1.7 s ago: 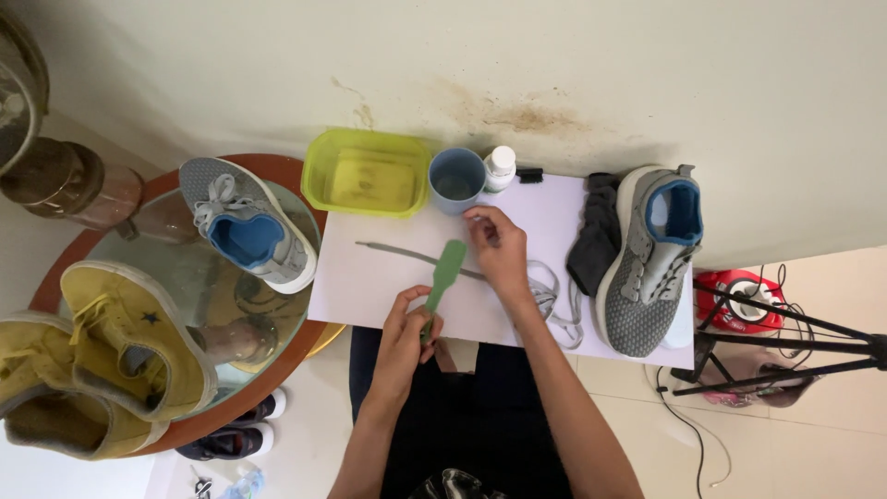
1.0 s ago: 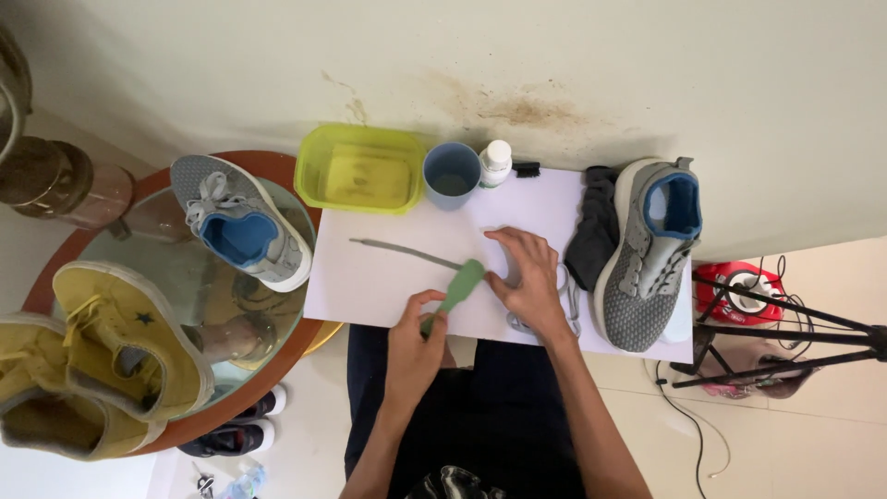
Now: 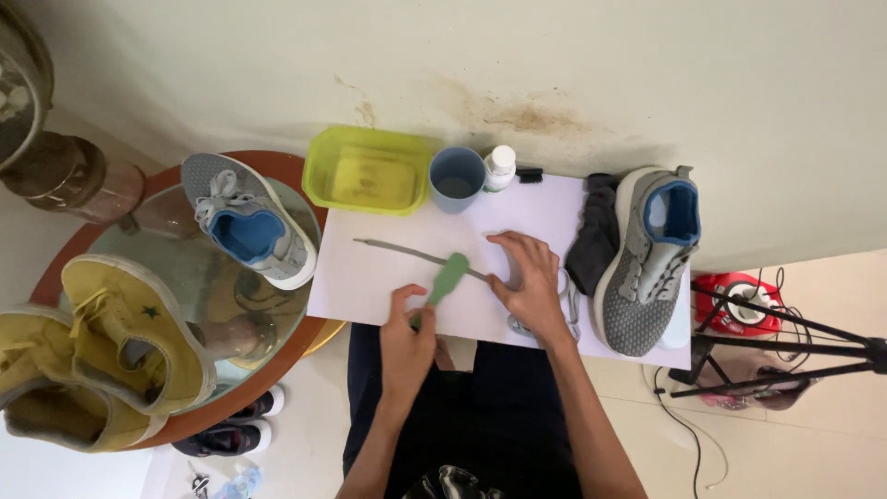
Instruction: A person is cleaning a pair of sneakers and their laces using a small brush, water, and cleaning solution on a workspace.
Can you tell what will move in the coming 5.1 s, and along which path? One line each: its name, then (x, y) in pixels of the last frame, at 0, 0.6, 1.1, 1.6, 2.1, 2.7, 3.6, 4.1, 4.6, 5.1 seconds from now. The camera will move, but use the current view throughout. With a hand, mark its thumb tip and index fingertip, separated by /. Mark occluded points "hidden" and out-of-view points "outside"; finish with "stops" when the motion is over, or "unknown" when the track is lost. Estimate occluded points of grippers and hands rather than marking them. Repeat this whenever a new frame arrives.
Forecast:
green cleaning brush: (442, 286) (426, 281) (467, 297) (419, 277) (376, 271) (416, 280) (436, 283) (419, 274) (470, 295) (478, 297)
loose gray shoelace: (484, 277) (484, 279) (491, 282) (488, 280) (489, 279) (489, 279) (498, 277) (499, 281) (501, 286) (507, 288)
left hand: (428, 309)/(426, 294) (415, 309)/(411, 292) (453, 320)/(453, 306) (404, 307)/(401, 287) (367, 300)/(364, 287) (404, 307)/(400, 291) (422, 310)/(419, 293) (401, 300)/(401, 288) (455, 320)/(455, 304) (460, 320)/(462, 308)
right hand: (489, 281)/(488, 238) (490, 281)/(490, 238) (494, 287)/(489, 240) (495, 287)/(490, 240) (496, 285)/(491, 238) (496, 282)/(491, 240) (504, 281)/(502, 280) (508, 286)/(508, 286) (510, 289)/(509, 290) (510, 290)/(514, 291)

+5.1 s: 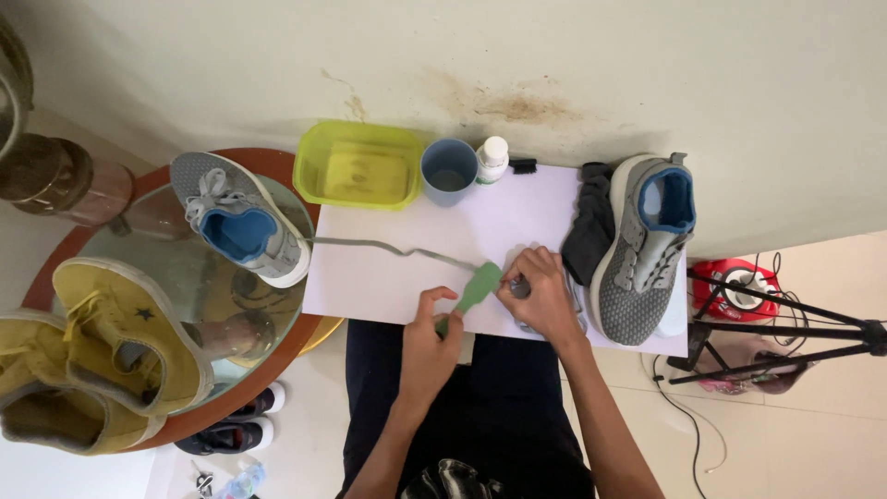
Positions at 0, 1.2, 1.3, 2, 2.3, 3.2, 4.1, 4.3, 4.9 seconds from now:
green cleaning brush: (473, 292) (409, 259) (404, 258) (437, 231) (430, 227) (433, 232) stops
blue plastic cup: (448, 171) (448, 172) (444, 175) (446, 211) stops
left hand: (455, 315)/(457, 303) (392, 300)/(394, 277) (387, 299)/(388, 276) (428, 254)/(434, 235) (427, 238)/(429, 223) (420, 241)/(391, 211) (426, 244)/(394, 212) stops
right hand: (506, 284)/(509, 285) (428, 195)/(480, 148) (424, 198)/(476, 150) (426, 239)/(464, 195) (423, 236)/(463, 190) (430, 234)/(458, 200) (440, 232)/(458, 203) stops

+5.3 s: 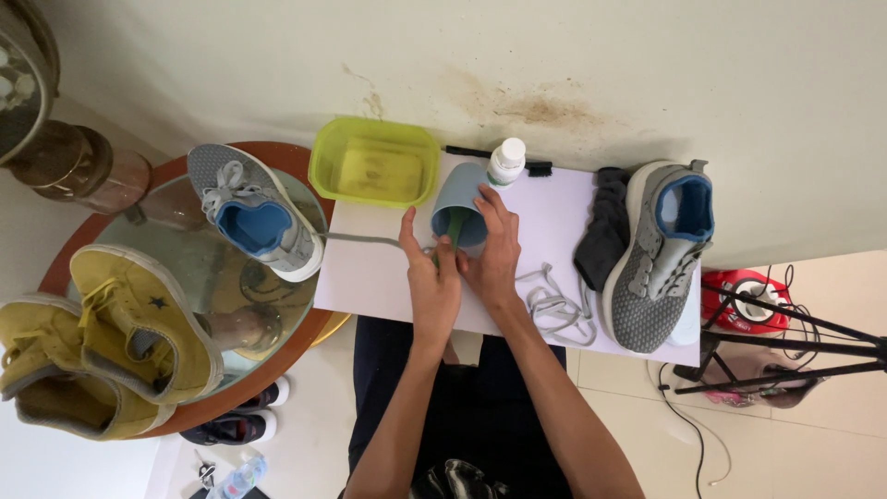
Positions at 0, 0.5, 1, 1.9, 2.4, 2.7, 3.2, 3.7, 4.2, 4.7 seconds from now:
green cleaning brush: (455, 230) (454, 227) (455, 223) (457, 201) (451, 184) (449, 178) (440, 184) (444, 247) (485, 287) (462, 277)
blue plastic cup: (462, 205) (463, 206) (462, 206) (468, 181) (471, 174) (471, 169) (471, 164) stops
left hand: (441, 243)/(410, 211) (441, 239)/(411, 205) (440, 239)/(412, 207) (435, 234)/(451, 215) (433, 214)/(433, 199) (428, 212)/(423, 192) (422, 215)/(426, 200) (431, 268)/(435, 260) (469, 303)/(474, 295) (448, 306)/(451, 289)
right hand: (452, 231)/(477, 198) (450, 229)/(481, 194) (447, 228)/(485, 193) (440, 202)/(495, 150) (442, 193)/(493, 145) (446, 190)/(494, 146) (454, 188)/(503, 147) (489, 210)/(487, 194) (516, 276)/(514, 272) (517, 279)/(514, 263)

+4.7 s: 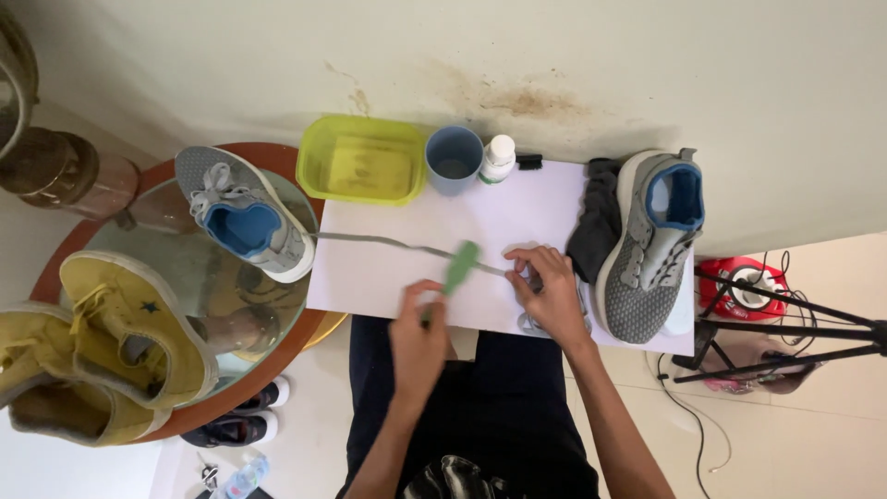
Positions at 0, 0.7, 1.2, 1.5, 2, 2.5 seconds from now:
green cleaning brush: (453, 274) (482, 294) (444, 271) (454, 262) (466, 261) (466, 264)
left hand: (439, 304)/(442, 288) (467, 314)/(466, 306) (427, 288)/(431, 281) (430, 269)/(438, 267) (454, 260)/(453, 261) (452, 268)/(452, 267)
right hand: (508, 275)/(505, 259) (512, 276)/(506, 248) (520, 273)/(507, 277) (512, 279)/(504, 272) (495, 288)/(496, 286) (510, 279)/(501, 276)

